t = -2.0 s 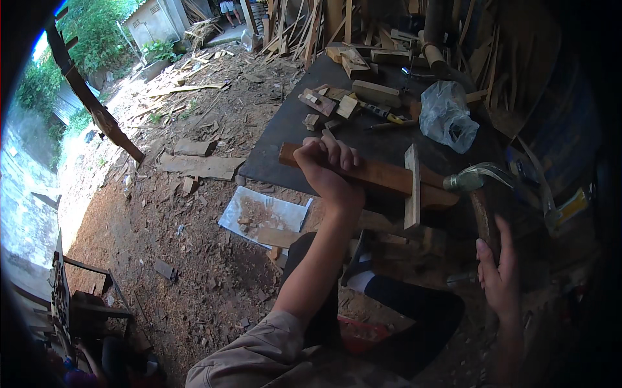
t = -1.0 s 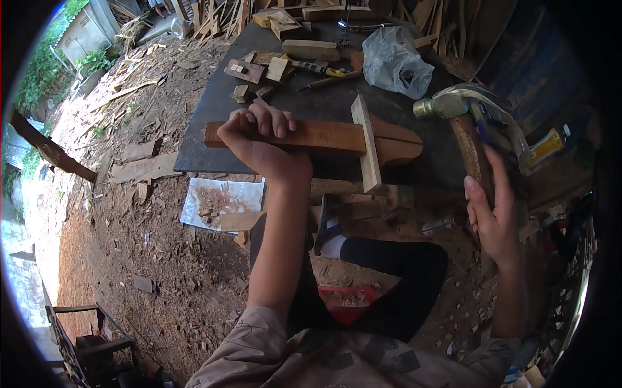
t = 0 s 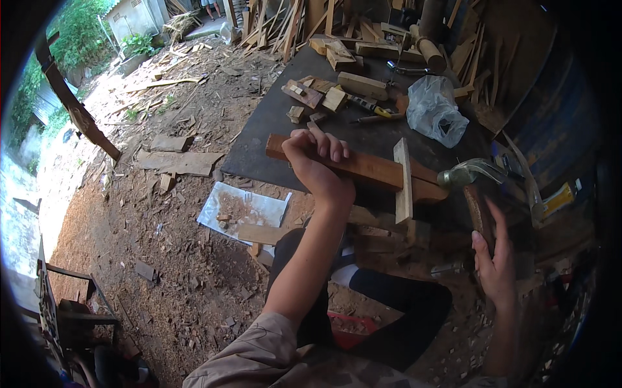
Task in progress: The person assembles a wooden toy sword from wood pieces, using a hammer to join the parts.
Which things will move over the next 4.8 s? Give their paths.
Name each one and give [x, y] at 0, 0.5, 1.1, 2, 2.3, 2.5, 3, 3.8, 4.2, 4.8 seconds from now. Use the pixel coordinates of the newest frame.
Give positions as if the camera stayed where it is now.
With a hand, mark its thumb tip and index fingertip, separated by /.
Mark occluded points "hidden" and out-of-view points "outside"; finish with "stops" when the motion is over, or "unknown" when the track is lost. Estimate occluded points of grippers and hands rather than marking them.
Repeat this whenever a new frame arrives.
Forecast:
claw hammer with wooden handle: [480, 215] [491, 214] [486, 223] [535, 207] [489, 219] [538, 207] [499, 218] [499, 211] [493, 191] [493, 191]
left hand: [298, 131]/[314, 143] [295, 131]/[309, 141] [298, 130]/[312, 141] [297, 128]/[309, 139] [296, 128]/[307, 140] [298, 126]/[309, 139] [298, 126]/[307, 141] [299, 126]/[314, 141] [299, 126]/[312, 138] [313, 124]/[320, 140]
right hand: [484, 233]/[490, 203] [489, 234]/[499, 201] [478, 242]/[494, 209] [515, 216]/[542, 189] [483, 239]/[498, 204] [523, 223]/[544, 192] [493, 232]/[507, 199] [500, 194]/[502, 179] [463, 202]/[462, 171] [439, 213]/[436, 171]

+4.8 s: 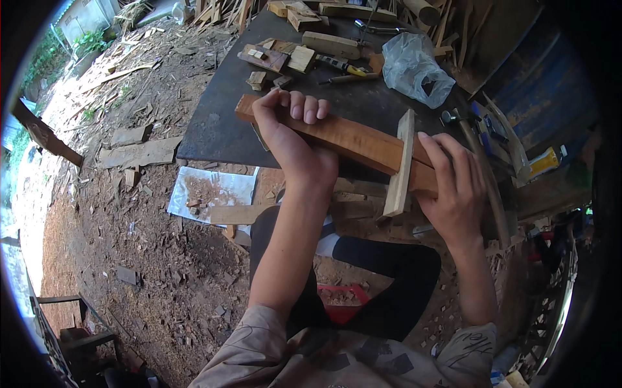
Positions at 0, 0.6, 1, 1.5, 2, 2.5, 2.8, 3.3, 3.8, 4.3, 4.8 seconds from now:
wooden toy sword with crossguard: [358, 142] [408, 134] [453, 197] [428, 262] [338, 174] outside [383, 37] [384, 85] [394, 96] [400, 95] [400, 95]
wooden marking gauge block with cross pegs: [267, 58] [267, 58] [267, 58] [267, 58] [267, 58] [267, 58] [267, 58] [267, 58] [267, 58] [263, 52] [361, 62]
left hand: [276, 89]/[286, 107] [345, 66]/[374, 58] [385, 86]/[412, 77] [354, 171]/[388, 157] [216, 118]/[245, 80] [348, 19]/[355, 9] [338, 53]/[338, 43] [318, 115]/[308, 100] [303, 74]/[249, 35] [291, 63]/[235, 30] [377, 84]/[350, 4]
right hand: [426, 178]/[424, 134] [454, 194]/[464, 171] [472, 241]/[491, 215] [463, 279]/[483, 252] [425, 208]/[434, 151] [465, 60]/[440, 40] [420, 87]/[410, 72] [427, 108]/[429, 89] [429, 115]/[445, 86] [405, 129]/[411, 94] [415, 114]/[424, 84]

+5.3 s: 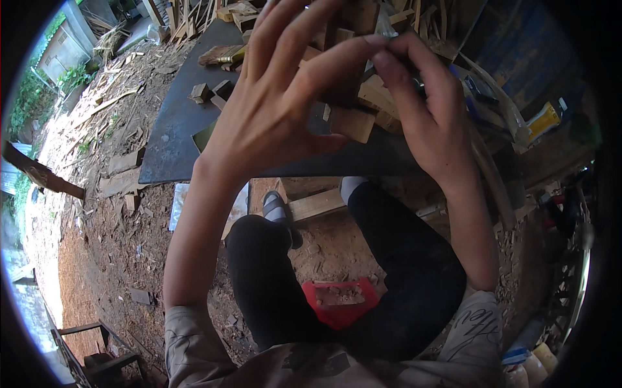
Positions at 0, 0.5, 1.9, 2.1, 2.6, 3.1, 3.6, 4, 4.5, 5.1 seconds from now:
wooden marking gauge block with cross pegs: [345, 68] [376, 48] [317, 76] [331, 72] [362, 85] [334, 82] [315, 69] [293, 72] [295, 79] [282, 72]
left hand: [353, 110]/[375, 31] [406, 144]/[386, 85] [367, 132]/[342, 100] [387, 148]/[347, 101] [400, 147]/[367, 110] [357, 142]/[347, 129] [325, 121]/[336, 115] [296, 111]/[334, 102] [272, 105]/[333, 101] [304, 106]/[313, 94]
right hand: [382, 61]/[376, 58] [433, 45]/[409, 34] [355, 146]/[333, 82] [367, 111]/[332, 84] [397, 67]/[358, 76] [355, 88]/[324, 94] [382, 70]/[354, 94] [425, 90]/[422, 81] [422, 98]/[427, 97] [418, 86]/[420, 80]

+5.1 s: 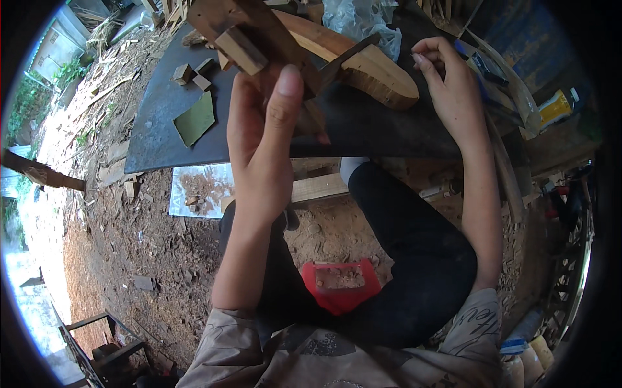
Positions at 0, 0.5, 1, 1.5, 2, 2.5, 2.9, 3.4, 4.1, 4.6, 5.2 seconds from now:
wooden marking gauge block with cross pegs: [255, 41] [299, 44] [328, 50] [328, 53] [270, 37] [241, 59] stops
large curved L-shaped wooden piece: hidden hidden hidden outside outside outside outside outside [144, 20] [78, 91] [111, 60]
small metal nail: hidden hidden [389, 42] [390, 42] hidden hidden hidden hidden hidden hidden [431, 63]
left hand: [280, 77]/[294, 64] [343, 93]/[318, 68] [365, 107]/[332, 67] [363, 111]/[334, 72] [287, 64]/[273, 72] [238, 28]/[247, 25] outside outside [126, 41]/[123, 52] [63, 143]/[74, 137] [78, 185]/[107, 151]
right hand: [420, 58]/[422, 51] [421, 52]/[416, 43] [405, 36]/[392, 31] [407, 35]/[398, 37] [420, 58]/[418, 59] [421, 74]/[419, 70] [419, 83]/[417, 78] [417, 85]/[416, 81] [412, 83]/[426, 43] [424, 64]/[444, 29] [449, 56]/[435, 33]

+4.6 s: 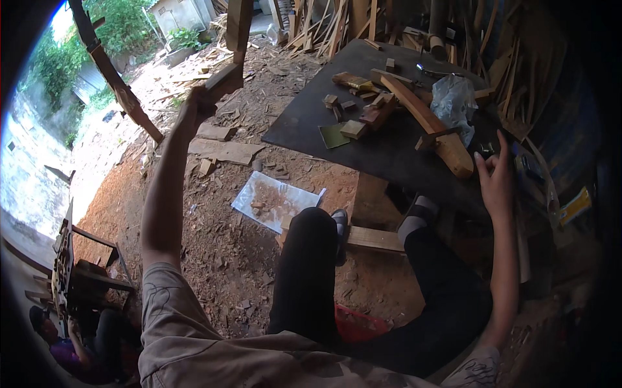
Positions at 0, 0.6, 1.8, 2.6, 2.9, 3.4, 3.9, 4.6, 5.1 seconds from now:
large curved L-shaped wooden piece: [233, 60] [312, 66] [460, 162] [484, 121] [504, 140] [490, 140] [483, 142] stops
left hand: [200, 87]/[209, 91] [235, 120]/[271, 115] [336, 162]/[388, 183] [384, 118]/[387, 110] [411, 120]/[404, 110] [401, 131]/[386, 115] [395, 138]/[371, 111] [417, 162]/[375, 112] [407, 157]/[365, 113]
right hand: [483, 154]/[502, 130] [491, 146]/[487, 131] [478, 140]/[472, 138] [524, 134]/[522, 135] [543, 154]/[535, 153] [528, 147]/[522, 140] [522, 143]/[510, 142] [521, 143]/[513, 146] [520, 143]/[510, 142]

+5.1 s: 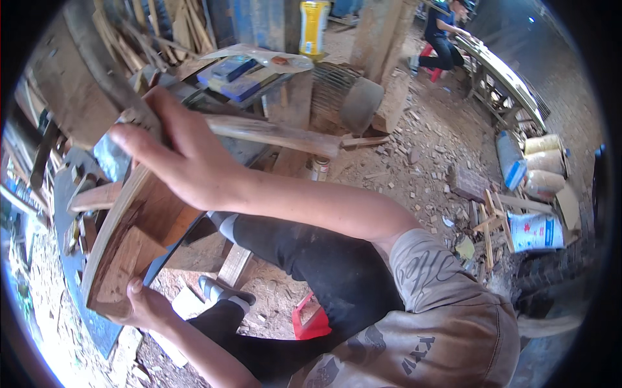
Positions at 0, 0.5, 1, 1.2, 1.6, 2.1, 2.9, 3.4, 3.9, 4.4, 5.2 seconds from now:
large curved L-shaped wooden piece: [138, 163] [152, 171] [142, 172] [142, 172] [154, 159] [191, 118] [157, 145] [63, 195] [67, 267] [60, 296] [74, 288]
left hand: [127, 269]/[90, 271] [162, 257]/[109, 255] [163, 262]/[107, 253] [158, 261]/[104, 248] [166, 254]/[121, 238] outside unknown
right hand: [123, 138]/[141, 129] [140, 118]/[146, 123] [140, 122]/[142, 120] [141, 125]/[144, 120] [150, 118]/[151, 113] [189, 76]/[184, 80] [139, 96]/[145, 93] [55, 199]/[49, 153] [82, 276]/[49, 235] [85, 268]/[68, 247] [101, 291]/[86, 234]

